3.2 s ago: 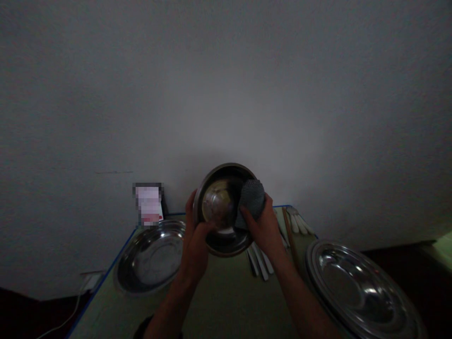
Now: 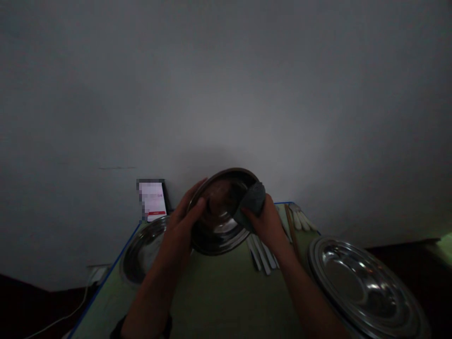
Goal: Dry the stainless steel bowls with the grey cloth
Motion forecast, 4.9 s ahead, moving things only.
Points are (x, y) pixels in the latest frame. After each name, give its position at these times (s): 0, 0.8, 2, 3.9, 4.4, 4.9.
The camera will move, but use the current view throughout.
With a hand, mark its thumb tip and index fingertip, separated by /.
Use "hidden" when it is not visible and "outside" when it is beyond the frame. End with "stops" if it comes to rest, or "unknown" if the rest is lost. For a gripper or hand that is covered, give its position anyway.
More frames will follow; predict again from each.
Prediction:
small stainless steel bowl: (223, 211) (218, 196) (224, 196) hidden (223, 226) (218, 197)
grey cloth: (251, 202) (234, 219) (242, 211) hidden (257, 194) (257, 193)
left hand: (203, 196)/(204, 182) (203, 199)/(191, 179) (207, 201)/(203, 181) unknown
right hand: (245, 206)/(254, 197) (231, 209)/(235, 200) (236, 206)/(238, 202) unknown

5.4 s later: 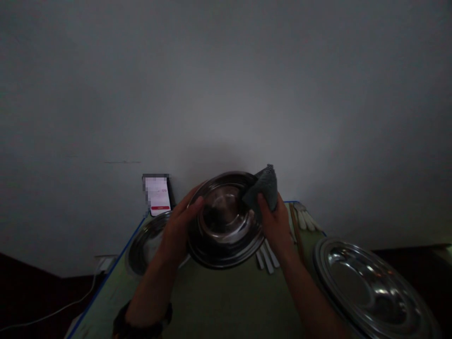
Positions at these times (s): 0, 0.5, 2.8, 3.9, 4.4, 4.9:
small stainless steel bowl: (226, 219) (218, 192) (217, 201) (230, 204) (253, 224) (210, 200)
grey cloth: (262, 189) (241, 207) (237, 200) (221, 225) (252, 203) (235, 211)
left hand: (206, 195)/(212, 186) (203, 201)/(187, 178) unknown
right hand: (261, 193)/(259, 191) (239, 205)/(235, 199) (243, 209)/(238, 203) (217, 250)/(197, 235) (227, 221)/(227, 199) (225, 233)/(215, 237)

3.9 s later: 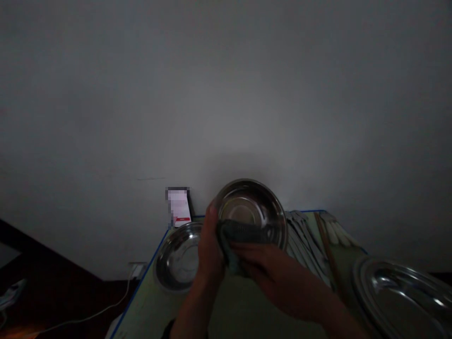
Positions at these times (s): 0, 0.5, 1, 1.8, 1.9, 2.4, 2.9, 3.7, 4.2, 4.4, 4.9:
small stainless steel bowl: (249, 217) (275, 239) (229, 212) (244, 220) (240, 218) (257, 245) (254, 213) (257, 217) (254, 264) (252, 225) (265, 268)
grey cloth: (242, 239) (272, 214) (255, 223) (268, 214) (269, 209) (281, 205) (288, 213) (293, 210) (279, 216) (288, 213) (280, 214)
left hand: (212, 206)/(221, 197) (237, 209)/(248, 209) (194, 205)/(207, 198) (215, 208)/(217, 193) (212, 207)/(214, 193) (234, 215)/(240, 202) (258, 236)/(217, 187) (247, 224)/(216, 184) (236, 243)/(234, 201) (237, 233)/(218, 186) (253, 251)/(250, 207)
right hand: (239, 266)/(218, 249) (247, 234)/(245, 210) (246, 248)/(236, 250) (271, 223)/(274, 190) (268, 212)/(275, 190) (276, 209)/(279, 209) (286, 199)/(284, 208) (292, 199)/(293, 209) (274, 214)/(277, 219) (284, 202)/(286, 210) (276, 218)/(276, 217)

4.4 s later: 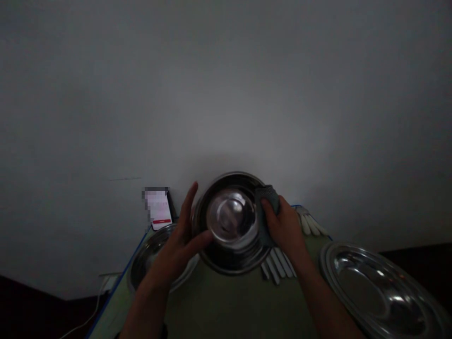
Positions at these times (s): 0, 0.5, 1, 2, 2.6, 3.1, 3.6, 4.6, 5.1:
small stainless steel bowl: (232, 223) (243, 263) (227, 209) (238, 267) (235, 238) (231, 219) (236, 265) (232, 213) (232, 265)
grey cloth: (266, 209) (259, 211) (264, 214) (253, 218) (269, 217) (264, 215) (256, 215) (267, 211) (258, 219)
left hand: (216, 231)/(198, 186) (231, 248)/(230, 205) (217, 222)/(175, 189) (226, 250)/(232, 213) (221, 238)/(212, 195) (219, 229)/(192, 187) (221, 232)/(228, 206) (209, 220)/(196, 184) (219, 243)/(222, 207)
right hand: (263, 199)/(264, 207) (255, 215)/(255, 214) (263, 200)/(265, 207) (253, 222)/(251, 223) (262, 207)/(263, 208) (264, 200)/(266, 208) (254, 218)/(253, 218) (265, 198)/(265, 204) (252, 217)/(253, 216)

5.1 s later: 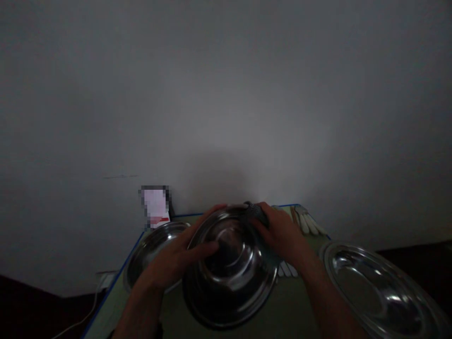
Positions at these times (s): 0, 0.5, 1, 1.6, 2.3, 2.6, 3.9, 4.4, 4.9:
small stainless steel bowl: (230, 266) (233, 229) (219, 212) (239, 223) (237, 218) hidden (225, 233) (244, 238) (213, 207)
grey cloth: (257, 218) (270, 207) (245, 200) (234, 218) (213, 244) (211, 242) (239, 209) (221, 222) (201, 246)
right hand: (251, 217)/(252, 215) (273, 194)/(262, 197) (250, 211)/(245, 195) (244, 212)/(240, 198) (214, 250)/(195, 217) (218, 247)/(216, 227) (239, 223)/(240, 198) (217, 241)/(219, 205) (216, 260)/(204, 241)

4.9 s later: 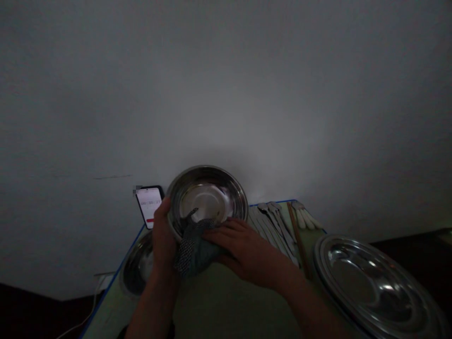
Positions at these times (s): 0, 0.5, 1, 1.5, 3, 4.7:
small stainless steel bowl: (208, 205) (229, 231) (220, 244) (214, 257) (229, 248) (218, 219)
grey cloth: (197, 245) (265, 212) (225, 221) (232, 264) (262, 230) (270, 224)
left hand: (187, 205)/(184, 196) (193, 211)/(197, 225) (201, 207)/(199, 232) (219, 222)/(203, 255) (202, 216)/(204, 223) unknown
right hand: (212, 258)/(200, 240) (261, 218)/(251, 218) (238, 246)/(231, 203) (218, 232)/(222, 234) (249, 206)/(245, 215) (259, 195)/(251, 207)

